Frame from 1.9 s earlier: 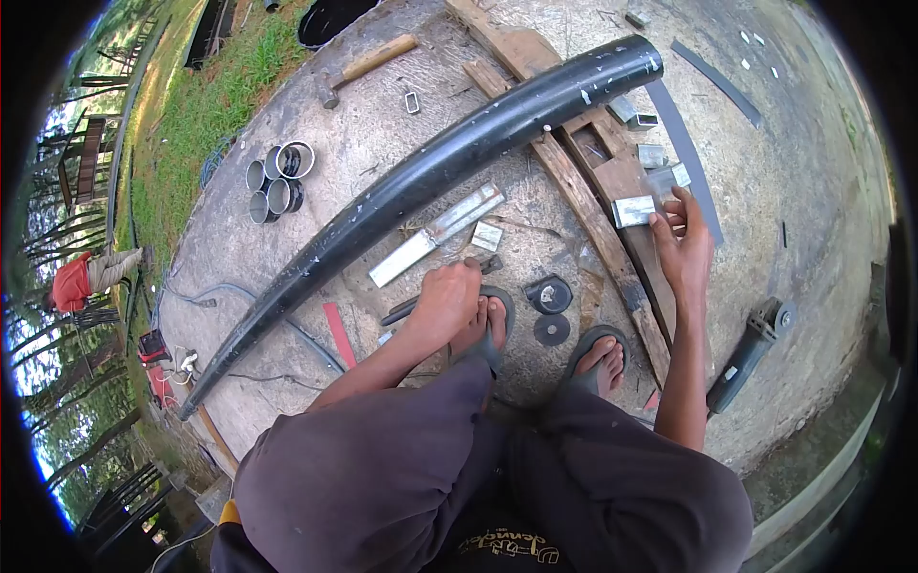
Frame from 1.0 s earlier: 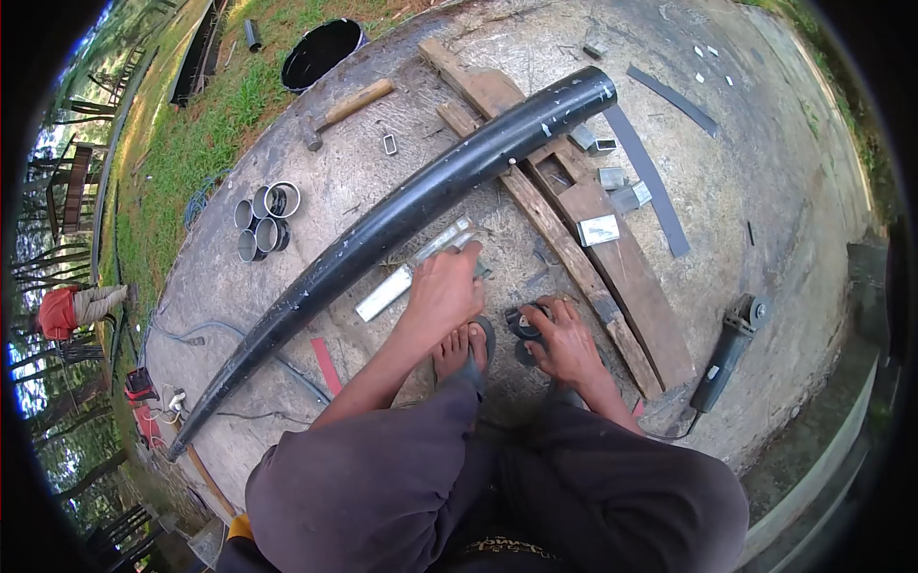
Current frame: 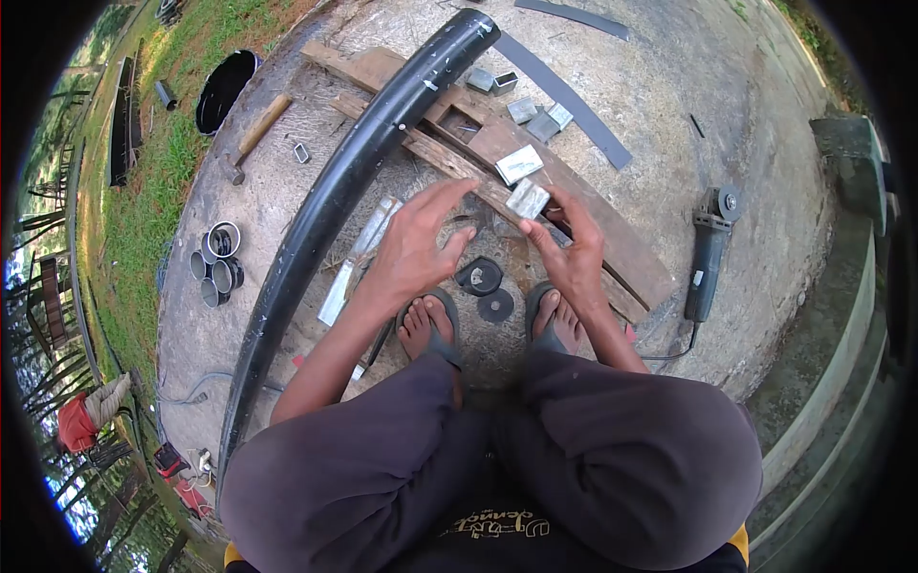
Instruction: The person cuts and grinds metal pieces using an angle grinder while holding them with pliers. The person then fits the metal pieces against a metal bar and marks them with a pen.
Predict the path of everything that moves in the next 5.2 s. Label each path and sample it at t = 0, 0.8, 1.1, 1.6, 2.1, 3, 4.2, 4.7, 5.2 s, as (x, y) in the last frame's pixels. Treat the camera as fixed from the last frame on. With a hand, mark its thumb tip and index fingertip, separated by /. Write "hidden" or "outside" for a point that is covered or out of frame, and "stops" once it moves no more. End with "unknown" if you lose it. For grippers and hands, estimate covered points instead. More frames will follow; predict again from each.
longer rectangular steel tube piece: (519, 163) (519, 163) (519, 163) (519, 163) (544, 178) (553, 178) (558, 174) stops
short square steel tube piece: (528, 199) (540, 164) (540, 164) (530, 176) (533, 170) (546, 174) stops
small cutting disc with orange label: (495, 305) (495, 305) (495, 305) (495, 305) (495, 305) (495, 305) (495, 305) (497, 305) (567, 211)
left hand: (464, 234)/(474, 181) (523, 189)/(528, 136) (526, 180)/(538, 126) (539, 199)/(518, 151) (527, 205)/(507, 158) (533, 206)/(526, 185) (542, 190)/(543, 164) stops
right hand: (519, 225)/(543, 189) (540, 188)/(553, 150) (545, 191)/(558, 142) (554, 188)/(559, 141) (550, 191)/(545, 154) (556, 192)/(553, 155) (514, 311)/(508, 293) (501, 317)/(509, 304) (586, 215)/(596, 222)

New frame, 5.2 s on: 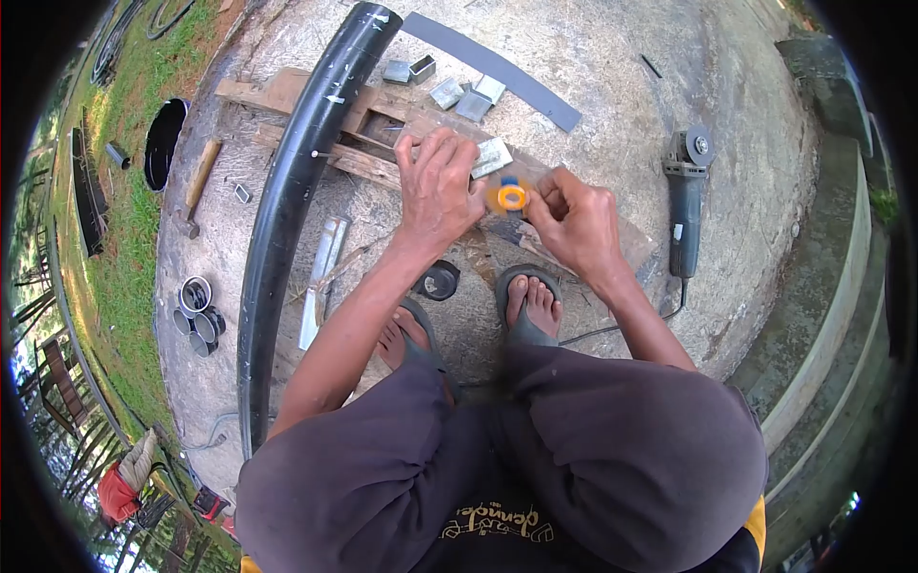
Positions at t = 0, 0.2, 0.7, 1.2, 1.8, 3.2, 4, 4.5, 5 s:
longer rectangular steel tube piece: (495, 155) (493, 155) (489, 159) (494, 155) (496, 154) (486, 157) (486, 158) (467, 163) (456, 171)
short square steel tube piece: (485, 156) (484, 156) (483, 154) (485, 155) (487, 155) (392, 194) (356, 252) stops
small cutting disc with orange label: (511, 196) (524, 157) (498, 125) (519, 174) (524, 160) (482, 286) (486, 269) stops
long dark pliers: hidden hidden hidden hidden hidden hidden (363, 303) (382, 287) (404, 232)
left hand: (480, 177)/(474, 153) (479, 179)/(475, 156) (475, 178)/(476, 156) (477, 178)/(476, 155) (479, 177)/(477, 154) (397, 214)/(383, 185) (372, 303)/(358, 310) (383, 282)/(381, 276) (410, 228)/(392, 219)
right hand: (530, 199)/(542, 203) (536, 169)/(549, 174) (504, 142)/(513, 126) (526, 186)/(526, 163) (533, 176)/(536, 162) (496, 294)/(494, 279) (505, 174)/(492, 132) (492, 173)/(474, 137) (480, 179)/(460, 145)

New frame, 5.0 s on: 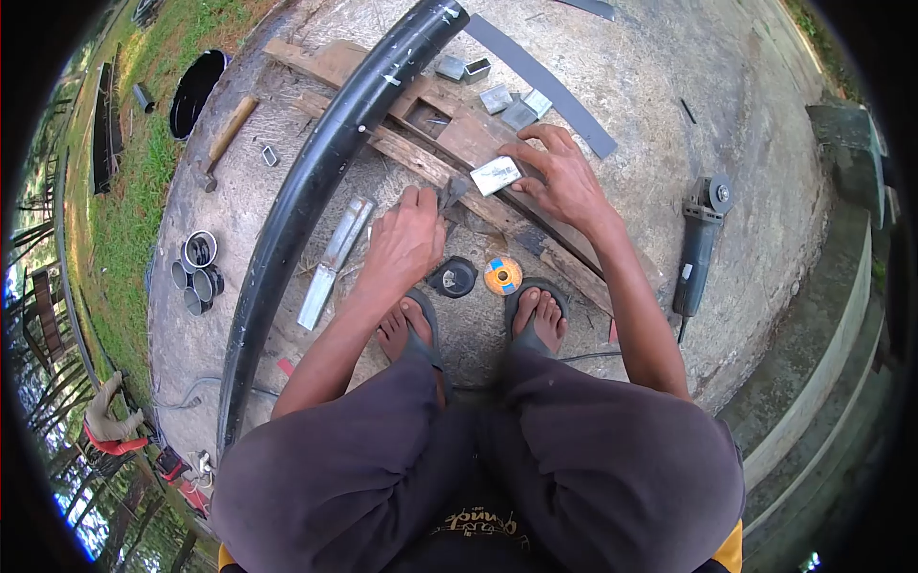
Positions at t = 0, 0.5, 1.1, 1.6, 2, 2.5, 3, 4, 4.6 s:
angle grinder: (700, 246) (700, 246) (700, 246) (700, 246) (700, 246) (699, 243) (695, 247) (565, 208) (587, 221)
left hand: (440, 222)/(423, 209) (453, 218)/(443, 211) (448, 221)/(443, 214) (454, 218)/(446, 212) (456, 222)/(443, 209) (454, 236)/(435, 200) (472, 275)/(455, 239) (553, 324)/(564, 311) (557, 331)/(559, 321)
right hand: (516, 187)/(503, 151) (516, 184)/(503, 148) (517, 183)/(504, 149) (512, 183)/(498, 147) (524, 187)/(513, 134) (695, 234)/(728, 245) (676, 252)/(704, 234) (629, 191)/(550, 172) (658, 209)/(578, 186)

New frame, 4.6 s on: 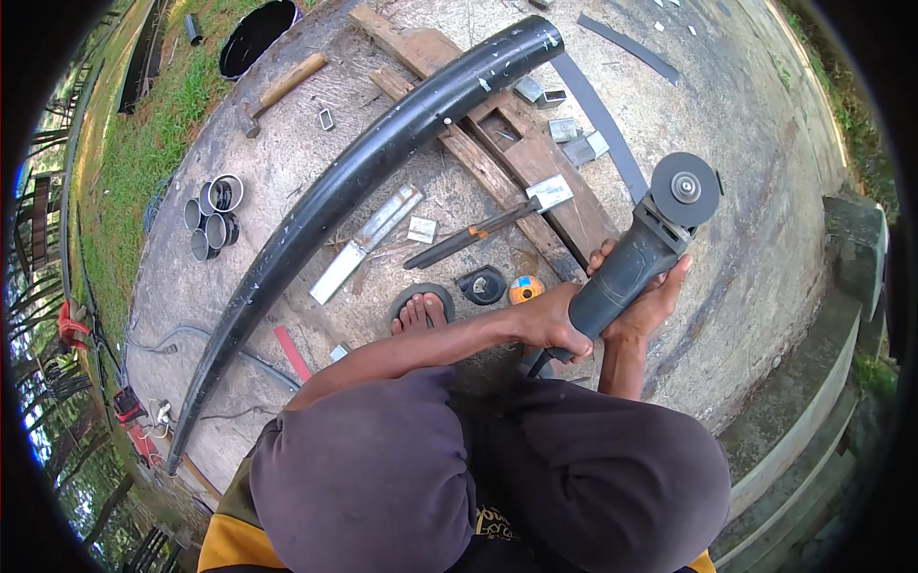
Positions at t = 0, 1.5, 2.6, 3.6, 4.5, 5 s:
long dark pliers: (475, 232) (491, 216) (494, 215) (496, 218) (502, 231) (500, 230)
angle grinder: (631, 262) (641, 238) (634, 244) (633, 242) (646, 244) (633, 246)
left hand: (584, 353)/(585, 345) (500, 226)/(474, 233) (499, 227)/(475, 232) (498, 228)/(477, 233) (511, 247)/(488, 239) (511, 228)/(486, 238)
right hand: (692, 265)/(628, 230) (621, 256)/(643, 200) (616, 256)/(640, 205) (617, 257)/(644, 205) (631, 263)/(658, 208) (619, 266)/(648, 211)

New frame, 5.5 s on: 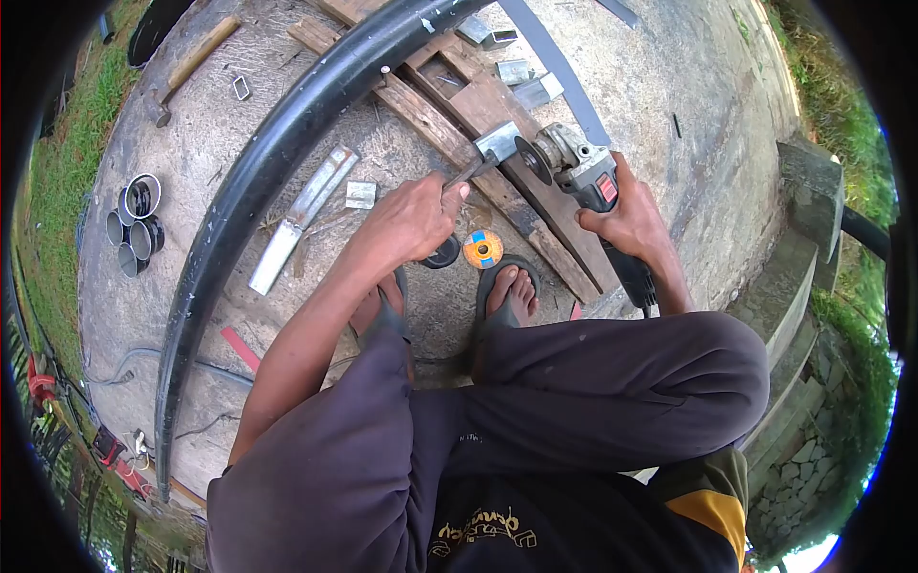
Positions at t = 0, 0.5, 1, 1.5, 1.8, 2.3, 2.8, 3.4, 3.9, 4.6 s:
right hand: (585, 214)/(608, 156) (583, 213)/(608, 154) (583, 210)/(607, 150) (582, 210)/(606, 149) (581, 209)/(605, 146) (580, 207)/(603, 147) (579, 202)/(602, 141) (576, 198)/(600, 136) (577, 190)/(601, 129) (583, 199)/(604, 135)

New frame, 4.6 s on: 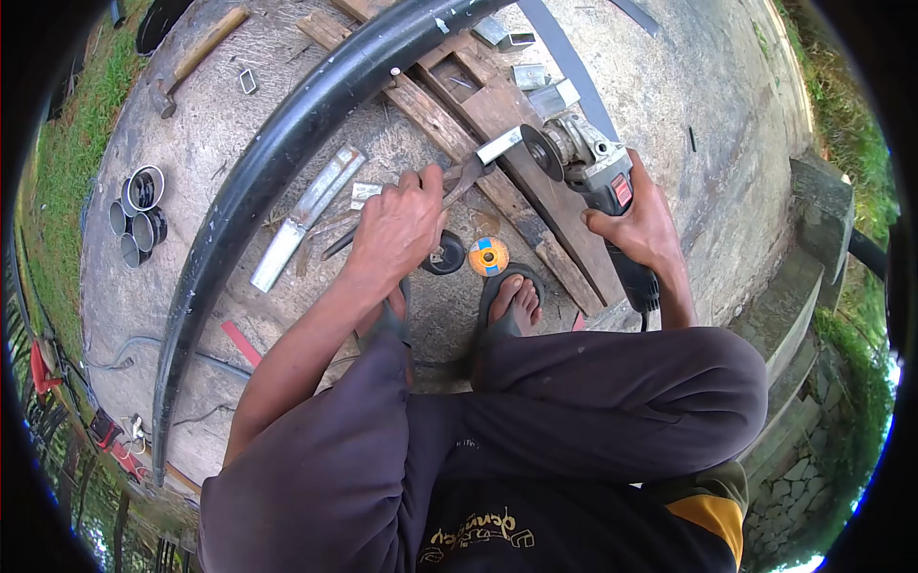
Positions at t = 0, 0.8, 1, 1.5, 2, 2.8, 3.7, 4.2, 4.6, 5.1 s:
long dark pliers: (442, 188) (446, 190) (446, 191) (448, 192) (450, 193) (447, 200) (452, 204) (445, 192) (429, 186) (426, 168)
left hand: (432, 208)/(421, 191) (424, 199)/(421, 194) (425, 199)/(422, 195) (423, 204)/(423, 194) (428, 204)/(428, 195) (449, 223)/(423, 198) (468, 244)/(435, 214) (425, 224)/(430, 193) (403, 212)/(408, 180) (397, 186)/(404, 165)

